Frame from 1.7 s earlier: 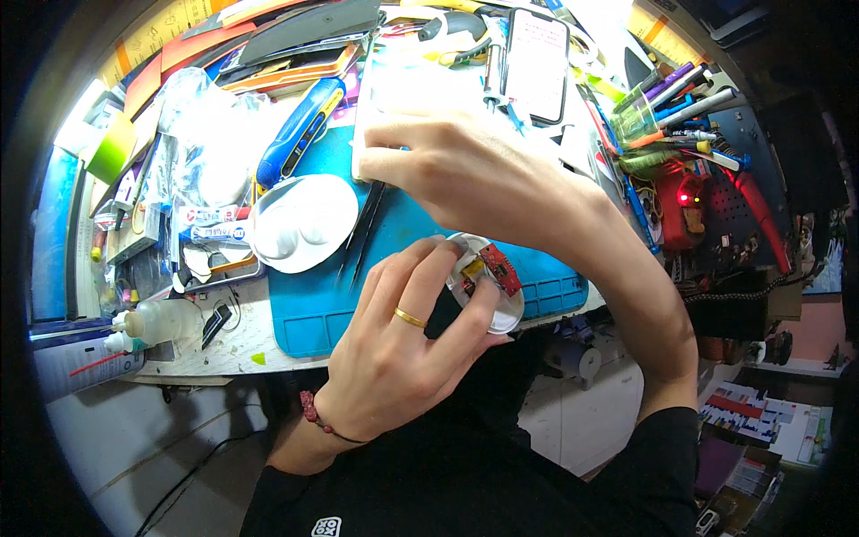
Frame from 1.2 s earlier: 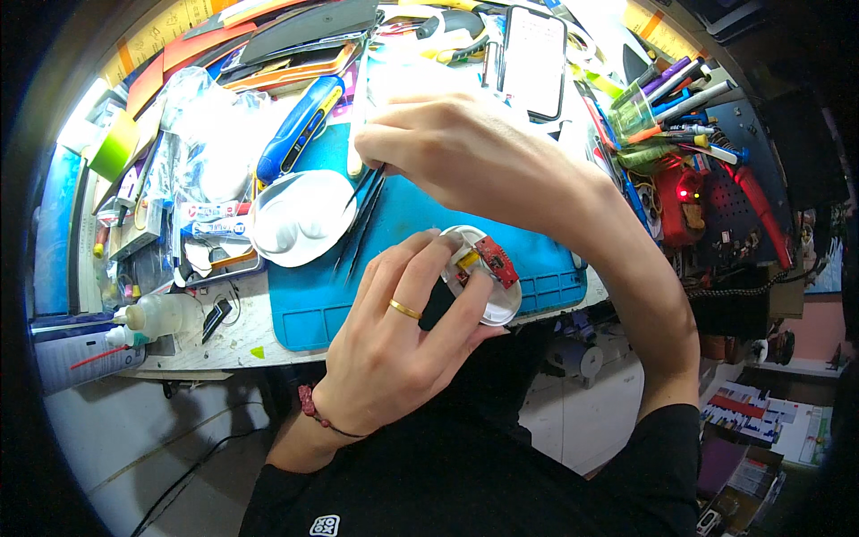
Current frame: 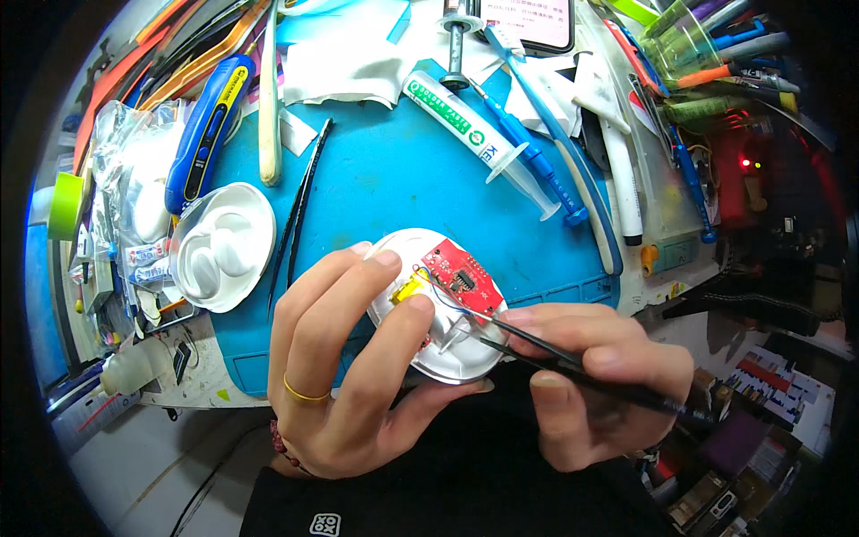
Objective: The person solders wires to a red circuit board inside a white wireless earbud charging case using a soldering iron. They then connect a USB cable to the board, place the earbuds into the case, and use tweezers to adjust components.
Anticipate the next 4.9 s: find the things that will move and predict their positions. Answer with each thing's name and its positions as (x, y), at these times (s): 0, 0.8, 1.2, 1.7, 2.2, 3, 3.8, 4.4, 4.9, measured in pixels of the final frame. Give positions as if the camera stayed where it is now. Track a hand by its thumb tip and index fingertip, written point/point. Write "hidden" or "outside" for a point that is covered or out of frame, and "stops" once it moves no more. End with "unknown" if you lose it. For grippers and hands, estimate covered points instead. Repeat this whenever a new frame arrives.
black tweezers: (580, 372) (550, 392) (529, 410) (525, 412) (532, 409) (518, 416) (507, 414) (621, 392) (623, 384)
left hand: (480, 382)/(420, 296) (477, 389)/(410, 298) (479, 394)/(413, 299) (479, 389)/(413, 295) (478, 387)/(414, 297) (480, 385)/(412, 295) (480, 386)/(409, 293) (469, 367)/(422, 297) (468, 367)/(430, 300)
right hand: (539, 379)/(606, 336) (491, 405)/(559, 370) (480, 399)/(546, 395) (464, 399)/(538, 397) (463, 410)/(536, 388) (451, 401)/(526, 396) (448, 400)/(517, 404) (585, 394)/(647, 364) (589, 375)/(636, 360)

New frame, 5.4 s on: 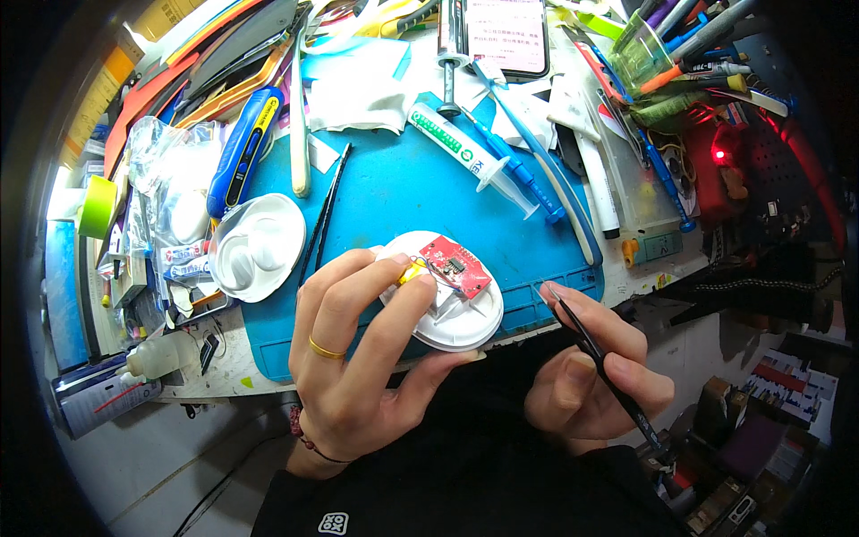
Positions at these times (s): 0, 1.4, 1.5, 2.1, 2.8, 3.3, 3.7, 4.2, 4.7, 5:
white earbud case shell with red circuit board: (439, 290) (477, 387) (474, 376) (480, 373) (478, 366) (463, 349) (461, 345) (459, 345) (459, 350) (453, 343)
black tweezers: (604, 371) hidden hidden (605, 360) (594, 362) (578, 352) (598, 331) (595, 318) (597, 319) (584, 342)
left hand: (467, 346)/(431, 280) (454, 427)/(450, 299) (465, 430)/(458, 290) (456, 425)/(422, 273) (462, 417)/(424, 288) (463, 399)/(422, 270) (452, 407)/(438, 266) (437, 410)/(429, 269) (437, 427)/(438, 281) (416, 405)/(420, 274)
right hand: (569, 381)/(617, 345) (546, 366)/(489, 311) (536, 338)/(490, 277) (498, 445)/(504, 258) (496, 386)/(494, 275) (512, 369)/(488, 262) (543, 338)/(502, 261) (552, 311)/(493, 265) (549, 316)/(498, 260) (504, 364)/(505, 251)

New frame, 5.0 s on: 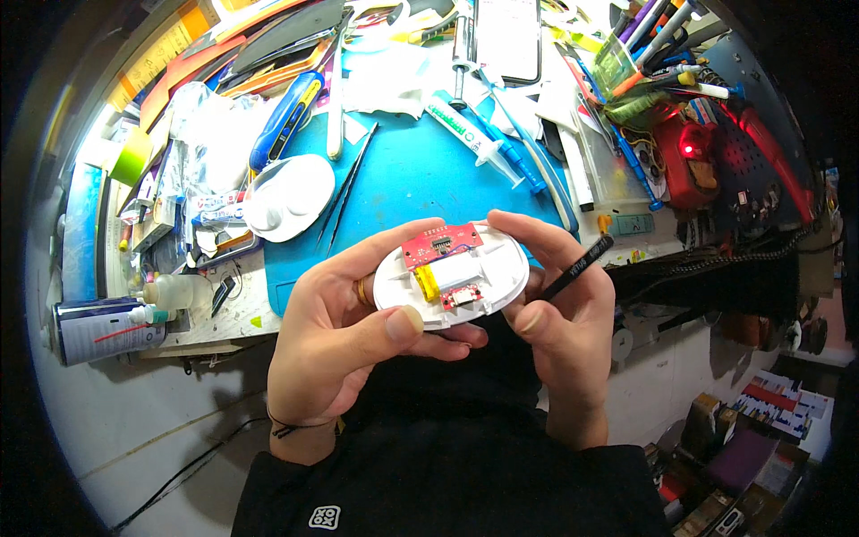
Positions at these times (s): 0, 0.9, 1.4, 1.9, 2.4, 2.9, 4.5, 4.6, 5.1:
white earbud case shell with red circuit board: (451, 275) (446, 290) (419, 249) (443, 257) (432, 263) (433, 268) stops
black tweezers: (561, 282) (557, 286) (573, 269) (569, 258) (559, 258) (554, 260) (546, 264) stops
left hand: (419, 300)/(426, 228) (436, 362)/(427, 213) (466, 337)/(343, 183) (481, 370)/(403, 177) (479, 374)/(395, 192) (477, 378)/(395, 181) (479, 397)/(372, 169) stops
right hand: (493, 294)/(497, 208) (485, 298)/(483, 212) (500, 252)/(482, 216) (502, 242)/(472, 246) (486, 256)/(459, 269) (493, 252)/(469, 276) stops

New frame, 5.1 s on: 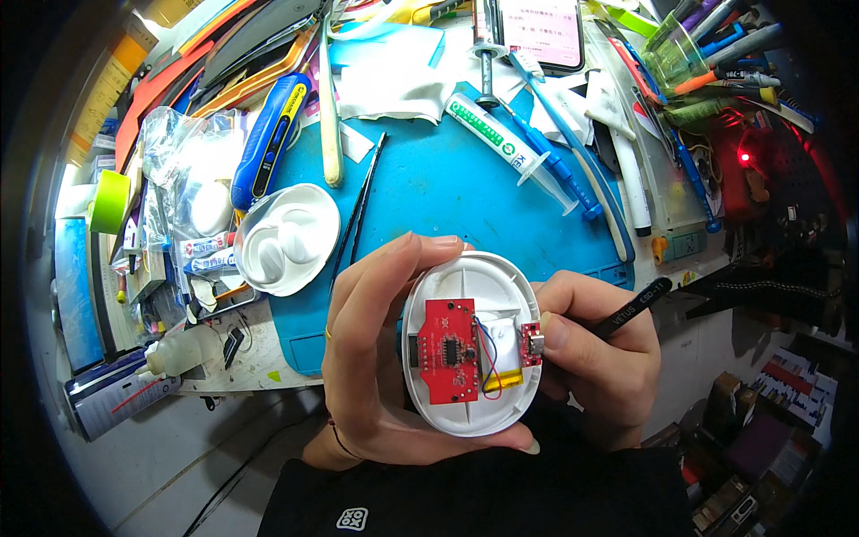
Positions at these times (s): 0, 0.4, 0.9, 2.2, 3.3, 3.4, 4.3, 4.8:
left hand: (525, 451)/(379, 225) (527, 453)/(383, 220) (524, 442)/(379, 225) (522, 404)/(403, 235) (523, 408)/(399, 238) (524, 410)/(399, 239) (529, 415)/(421, 245) (526, 422)/(422, 243)
right hand: (552, 317)/(520, 343) (549, 316)/(523, 344) (549, 310)/(521, 338) (549, 311)/(519, 323) (546, 310)/(513, 320) stops

